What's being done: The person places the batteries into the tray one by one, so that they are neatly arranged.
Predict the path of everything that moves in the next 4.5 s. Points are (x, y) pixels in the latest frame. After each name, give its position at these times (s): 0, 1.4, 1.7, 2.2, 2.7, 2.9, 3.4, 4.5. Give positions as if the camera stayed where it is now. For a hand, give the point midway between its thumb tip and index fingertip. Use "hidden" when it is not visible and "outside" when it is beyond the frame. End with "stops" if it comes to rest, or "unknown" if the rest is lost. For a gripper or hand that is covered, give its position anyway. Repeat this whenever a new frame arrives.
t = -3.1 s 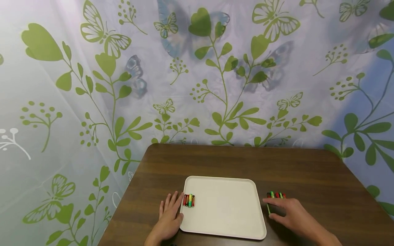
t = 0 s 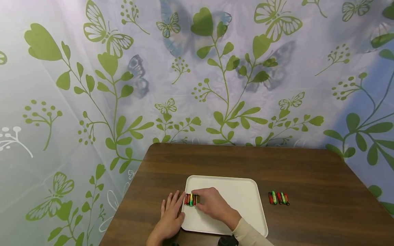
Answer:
red and black battery: (286, 198) (286, 198) (286, 198) (286, 198) (286, 198) (286, 198) (286, 198) (260, 189)
right hand: (196, 200) (234, 201) (246, 203) (264, 202) (282, 200) (286, 199) (287, 200) (261, 190)

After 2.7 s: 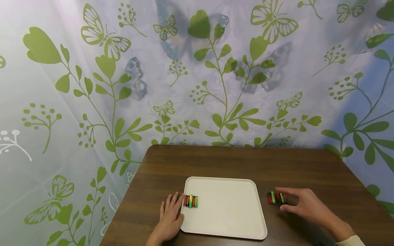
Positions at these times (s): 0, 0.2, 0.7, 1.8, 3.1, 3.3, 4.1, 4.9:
red and black battery: (285, 198) (285, 198) (285, 198) (259, 190) (215, 196) (210, 197) (199, 201) (199, 201)
right hand: (281, 200) (285, 200) (286, 200) (260, 190) (216, 197) (211, 197) (200, 202) (201, 202)

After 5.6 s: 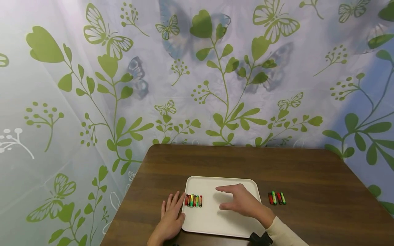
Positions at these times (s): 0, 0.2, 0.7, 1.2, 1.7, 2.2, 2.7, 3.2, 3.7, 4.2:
green and yellow battery: (283, 198) (283, 198) (283, 198) (283, 198) (283, 198) (283, 198) (278, 193) (252, 190) (234, 192) (220, 197)
right hand: (221, 199) (229, 198) (250, 198) (270, 196) (282, 198) (284, 199) (279, 194) (255, 190) (236, 192) (221, 198)

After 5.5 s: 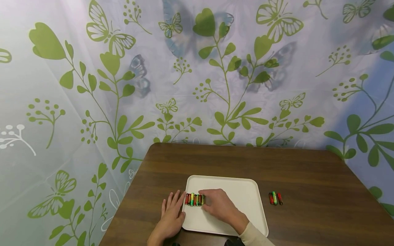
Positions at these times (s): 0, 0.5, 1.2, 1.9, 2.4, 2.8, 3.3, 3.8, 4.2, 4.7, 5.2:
red and black battery: (280, 198) (280, 198) (280, 198) (280, 198) (280, 198) (279, 198) (278, 198) (254, 191) (237, 193) (221, 197) (209, 200)
right hand: (204, 200) (213, 200) (236, 197) (267, 199) (280, 200) (281, 200) (279, 199) (256, 192) (239, 193) (223, 198) (211, 201)

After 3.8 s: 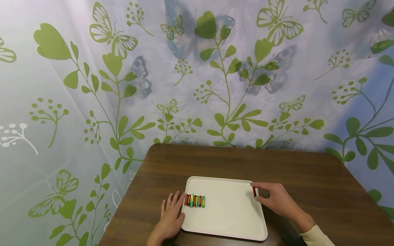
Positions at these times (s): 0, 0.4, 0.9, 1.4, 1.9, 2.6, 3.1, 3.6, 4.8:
red and black battery: (254, 192) (237, 194) (221, 198) (209, 200) (205, 201) stops
right hand: (256, 193) (239, 194) (223, 199) (211, 201) (206, 202) (215, 199) (233, 197) (249, 197) (275, 200)

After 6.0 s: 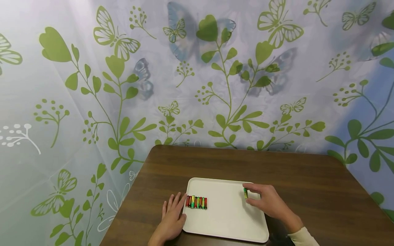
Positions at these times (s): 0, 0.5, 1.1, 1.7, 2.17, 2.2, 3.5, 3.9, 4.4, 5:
green and yellow battery: (246, 193) (225, 197) (210, 202) stops
red and black battery: (272, 202) (272, 202) (272, 202) (272, 202) (272, 202) (272, 202) (272, 202) (272, 202) (271, 202) (253, 198)
right hand: (247, 194) (227, 198) (211, 203) (210, 203) (219, 201) (220, 201) (268, 200) (273, 203) (272, 203) (255, 198)

